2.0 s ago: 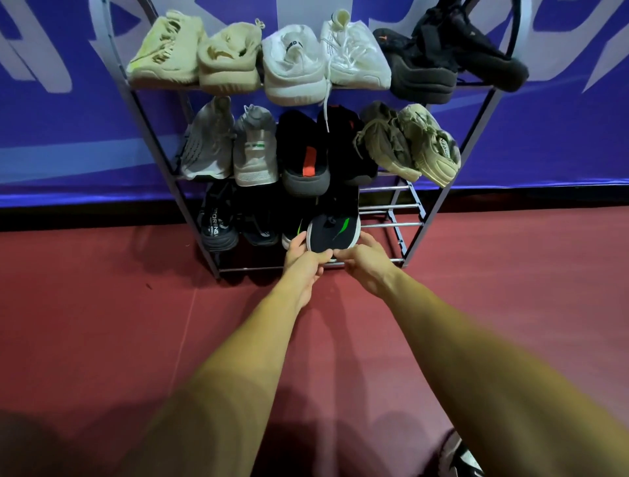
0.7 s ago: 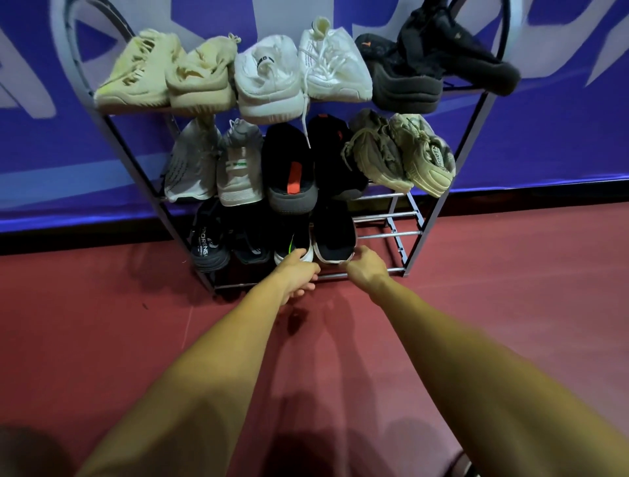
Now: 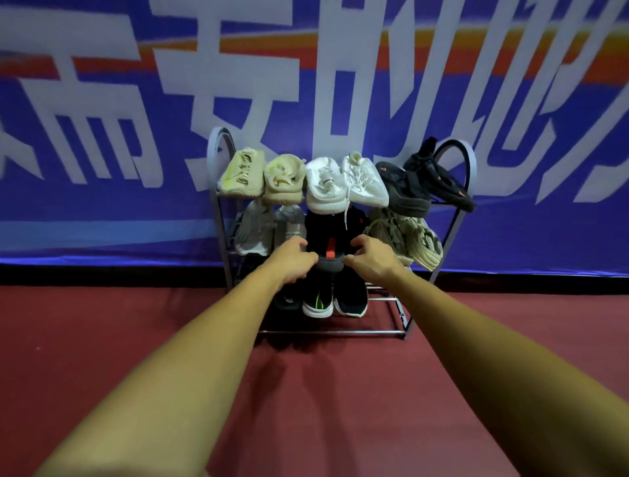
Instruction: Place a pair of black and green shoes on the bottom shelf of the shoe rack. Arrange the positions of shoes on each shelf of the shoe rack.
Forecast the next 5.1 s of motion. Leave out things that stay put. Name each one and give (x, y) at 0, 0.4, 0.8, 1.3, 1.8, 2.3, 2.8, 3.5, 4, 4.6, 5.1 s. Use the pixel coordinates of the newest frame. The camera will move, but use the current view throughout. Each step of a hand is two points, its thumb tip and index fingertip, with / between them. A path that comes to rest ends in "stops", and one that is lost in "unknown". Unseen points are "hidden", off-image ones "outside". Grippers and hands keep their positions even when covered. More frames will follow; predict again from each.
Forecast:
beige sneaker with lime accent and round sticker: (284, 179) (284, 179) (284, 179) (284, 171) (322, 152) (314, 169) (320, 164) (297, 147) (285, 158) (291, 157) (295, 154)
left hand: (317, 257)/(309, 243) (313, 229)/(305, 213) (292, 207)/(282, 180) (291, 180)/(289, 180) (278, 159)/(279, 143) (255, 155)/(265, 162) (323, 172)/(318, 176) (293, 181)/(293, 166) (267, 176)/(260, 163) (291, 183)/(271, 170) (297, 190)/(268, 177)
right hand: (344, 257)/(351, 244) (334, 214)/(338, 198) (311, 211)/(314, 189) (327, 214)/(324, 189) (365, 152)/(352, 162) (377, 154)/(361, 169) (333, 182)/(338, 181) (307, 179)/(303, 179) (314, 194)/(312, 183) (333, 191)/(343, 186) (331, 194)/(340, 186)

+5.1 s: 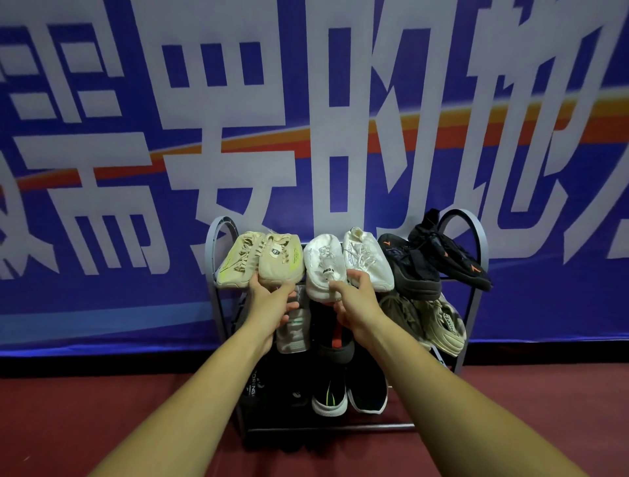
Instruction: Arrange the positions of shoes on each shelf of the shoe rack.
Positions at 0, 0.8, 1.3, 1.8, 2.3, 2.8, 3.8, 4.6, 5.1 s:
white lace-up sneaker: (325, 266) (335, 248) (325, 252) (326, 262) (311, 262) (327, 245) (326, 260) stops
left hand: (293, 282)/(264, 268) (280, 277)/(273, 281) (296, 267)/(300, 265) (266, 267)/(288, 266) (293, 248)/(293, 253) (334, 263)/(325, 250) (325, 275)/(318, 269) (317, 283)/(305, 277) (364, 304)/(363, 281)
right hand: (329, 284)/(340, 273) (332, 281)/(339, 273) (343, 259)/(333, 272) (358, 262)/(357, 262) (349, 272)/(341, 281) (350, 281)/(346, 277) (332, 278)/(336, 286) (392, 291)/(388, 274) (405, 284)/(416, 272)

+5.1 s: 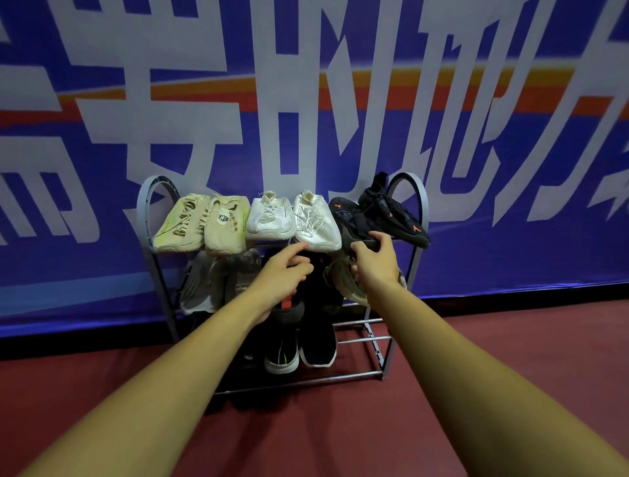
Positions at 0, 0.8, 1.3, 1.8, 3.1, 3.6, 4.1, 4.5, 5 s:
black sneaker with orange toe marks: (354, 224) (338, 217) (317, 195) (291, 197) (313, 205) (339, 220) (351, 215) stops
left hand: (311, 263)/(311, 241) (304, 237)/(309, 231) (304, 246)/(309, 238) (275, 205)/(289, 218) (307, 236)/(295, 227) (338, 244)/(319, 226) (353, 243)/(335, 220) (348, 248)/(343, 217) (347, 244)/(335, 219)
right hand: (351, 242)/(362, 232) (341, 231)/(346, 232) (349, 227)/(345, 212) (352, 223)/(355, 233) (320, 220)/(323, 217) (343, 237)/(351, 233) (366, 236)/(372, 237) (366, 232)/(368, 230) (367, 227)/(373, 228)

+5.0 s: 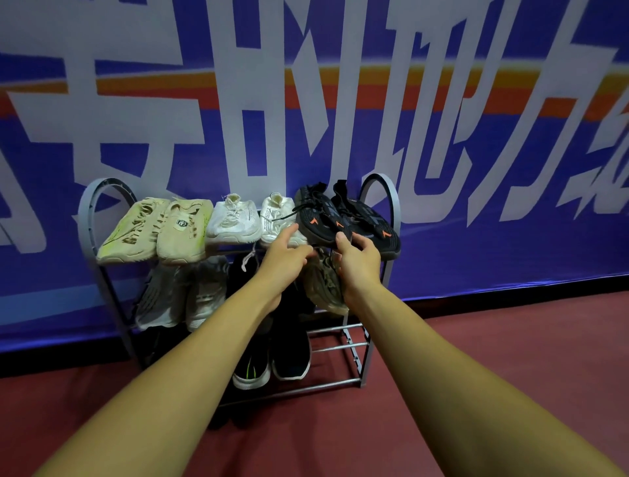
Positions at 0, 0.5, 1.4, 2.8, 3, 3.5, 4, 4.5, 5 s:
white mesh sneaker with green heel stripe: (206, 293) (206, 293) (193, 298) (211, 299) (221, 305) (238, 319) (220, 336) (218, 336) (231, 315)
left hand: (313, 250)/(301, 223) (265, 278)/(269, 253) (197, 319)/(197, 307) (215, 284)/(218, 286) (227, 295)/(232, 289) (224, 312)/(232, 278) (215, 312)/(213, 319) (215, 308)/(199, 320) (219, 324)/(223, 324)
right hand: (333, 231)/(342, 233) (323, 255)/(344, 254) (226, 309)/(234, 307) (230, 281)/(233, 297) (240, 286)/(245, 299) (266, 299)/(269, 304) (269, 277)/(272, 294) (245, 331)/(253, 331) (261, 302)/(265, 303)

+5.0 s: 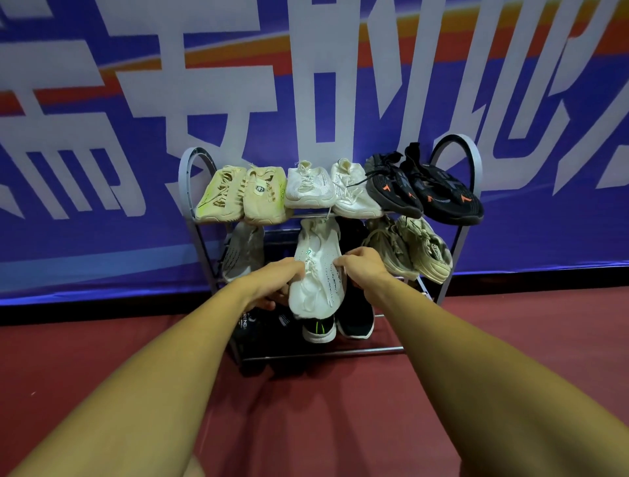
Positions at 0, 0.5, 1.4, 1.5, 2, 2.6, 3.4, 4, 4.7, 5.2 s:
white mesh sneaker with green heel stripe: (317, 269) (293, 252) (265, 245) (265, 243) (281, 246) stops
black sneaker with red heel tab: (307, 237) (307, 237) (307, 237) (307, 237) (307, 237) (315, 256) (323, 249) (335, 262) (308, 263) (316, 264)
left hand: (301, 279)/(304, 279) (275, 270)/(282, 257) (260, 272)/(260, 263) (263, 262)/(260, 259) (280, 277)/(273, 276) (313, 290)/(317, 270) (317, 257)/(317, 256) (312, 276)/(326, 252) (297, 272)/(297, 263) (301, 277)/(296, 259)
right hand: (335, 262)/(339, 264) (311, 265)/(317, 270) (282, 276)/(287, 272) (287, 279)/(286, 268) (310, 276)/(300, 276) (327, 284)/(328, 268) (335, 251)/(341, 262) (350, 266)/(360, 272) (344, 249)/(352, 272) (350, 264)/(350, 271)

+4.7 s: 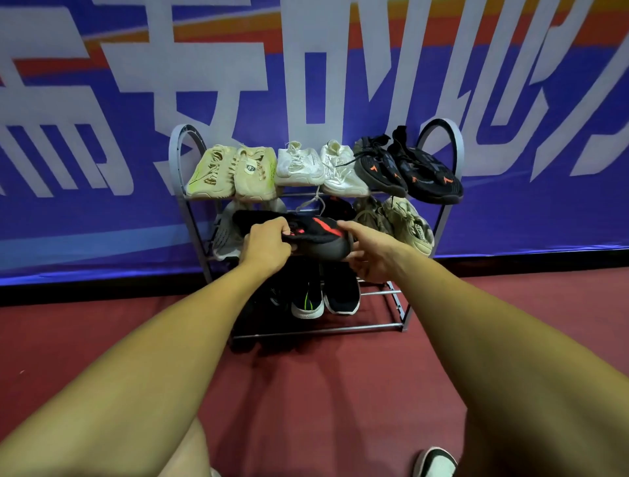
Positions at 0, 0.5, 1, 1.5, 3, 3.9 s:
black sneaker with red heel tab: (298, 234) (304, 237) (316, 241) (314, 265) (306, 229) (309, 228)
left hand: (287, 248)/(287, 239) (291, 253)/(286, 236) (313, 252)/(307, 244) (293, 264)/(286, 279) (309, 239)/(298, 249) (352, 254)/(347, 241)
right hand: (333, 226)/(340, 247) (338, 240)/(338, 247) (326, 229)/(339, 241) (343, 227)/(350, 238) (324, 247)/(323, 252) (360, 259)/(354, 254)

